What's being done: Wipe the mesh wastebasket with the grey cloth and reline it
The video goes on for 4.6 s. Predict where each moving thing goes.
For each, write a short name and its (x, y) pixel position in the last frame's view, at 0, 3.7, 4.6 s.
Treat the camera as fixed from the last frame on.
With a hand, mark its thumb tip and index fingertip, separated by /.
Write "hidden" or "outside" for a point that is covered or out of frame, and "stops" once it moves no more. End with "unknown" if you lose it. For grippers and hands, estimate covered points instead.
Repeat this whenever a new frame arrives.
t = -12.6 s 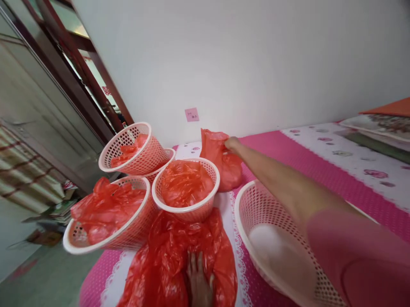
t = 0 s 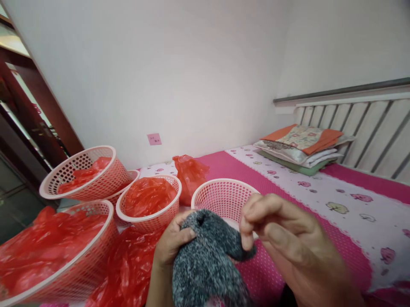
grey cloth: (208, 263) (266, 222) (272, 225)
left hand: (195, 230)/(202, 215) (202, 194)/(206, 191) (197, 200)/(192, 199)
right hand: (261, 225)/(247, 225) (278, 198)/(270, 192) (286, 199)/(280, 195)

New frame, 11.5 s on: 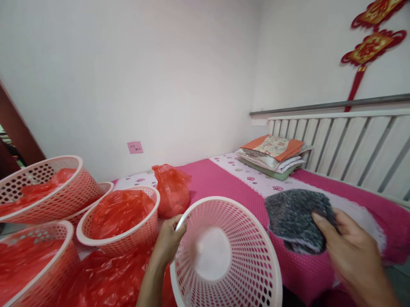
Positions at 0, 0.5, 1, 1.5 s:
grey cloth: (298, 219) (231, 211) stops
right hand: (314, 218)/(313, 211) (232, 229)/(219, 224) (233, 223)/(219, 209) (244, 222)/(235, 220)

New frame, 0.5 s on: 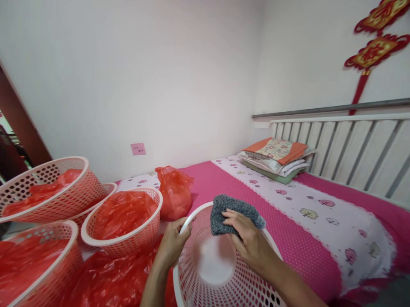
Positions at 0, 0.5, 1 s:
right hand: (235, 232)/(222, 226) (236, 226)/(222, 212) (247, 225)/(238, 222)

